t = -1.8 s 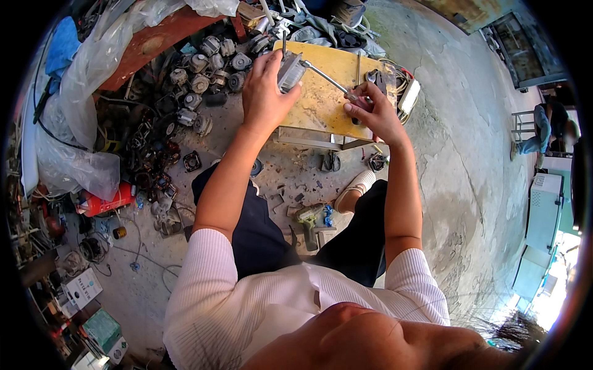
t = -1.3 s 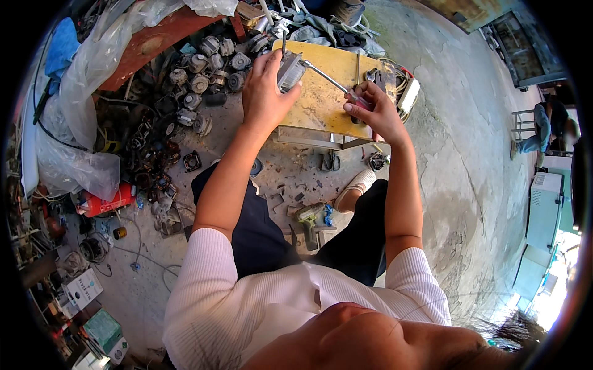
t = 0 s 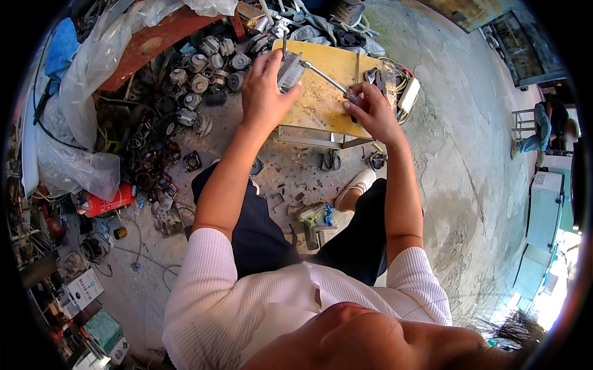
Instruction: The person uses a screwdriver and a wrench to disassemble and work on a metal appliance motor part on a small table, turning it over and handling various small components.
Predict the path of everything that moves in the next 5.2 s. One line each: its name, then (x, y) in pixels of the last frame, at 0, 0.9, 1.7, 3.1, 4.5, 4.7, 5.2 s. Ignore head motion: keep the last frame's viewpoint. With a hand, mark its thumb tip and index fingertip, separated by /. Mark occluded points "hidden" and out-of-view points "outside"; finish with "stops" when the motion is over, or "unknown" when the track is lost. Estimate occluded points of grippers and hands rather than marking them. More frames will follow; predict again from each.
grey metal motor with shaft: (290, 71) (311, 83) (318, 85) (318, 87) (319, 88) (319, 88) (312, 92)
red-handled socket screwdriver: (338, 86) (365, 76) (354, 77) (358, 73) (351, 74) (350, 77) (333, 82)
left hand: (297, 82)/(278, 51) (312, 95)/(303, 61) (320, 97)/(309, 64) (322, 101)/(311, 67) (325, 99)/(308, 69) (327, 100)/(308, 67) (303, 75)/(303, 62)
right hand: (344, 102)/(351, 96) (347, 81)/(344, 82) (337, 84)/(335, 77) (335, 82)/(337, 82) (335, 84)/(337, 83) (335, 86)/(337, 85) (318, 99)/(333, 82)

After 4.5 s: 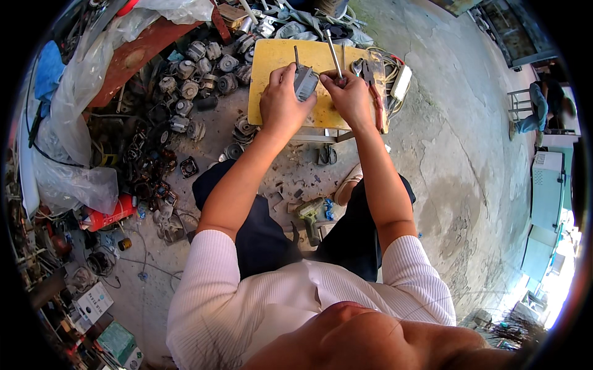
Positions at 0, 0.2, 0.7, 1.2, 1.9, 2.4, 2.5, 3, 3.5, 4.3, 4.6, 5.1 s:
grey metal motor with shaft: (305, 83) (305, 83) (299, 89) (300, 88) (302, 94) (295, 86) (294, 87) (277, 70) (279, 70) (282, 73) stops
red-handled socket screwdriver: (337, 67) (336, 70) (319, 76) (325, 73) (396, 62) (396, 64) (385, 58) (332, 79) (336, 80) (332, 83) stops
long thin metal bolt: hidden hidden (278, 69) (281, 60) (303, 76) (320, 89) stops
left hand: (313, 94)/(292, 65) (315, 95)/(293, 63) (288, 72)/(288, 59) (271, 50)/(275, 58) (335, 53)/(325, 42) (308, 110)/(273, 79) (306, 107)/(275, 76) (292, 81)/(264, 58) (292, 81)/(264, 60) (294, 87)/(273, 52) (295, 81)/(275, 55) (296, 79)/(276, 54)
right hand: (321, 78)/(324, 77) (322, 80)/(324, 78) (305, 94)/(319, 77) (307, 94)/(321, 78) (380, 65)/(380, 65) (387, 64)/(387, 61) (379, 61)/(376, 59) (352, 89)/(343, 81) (354, 91)/(346, 81) (353, 84)/(338, 93) (349, 87)/(337, 93) (344, 87)/(343, 90)

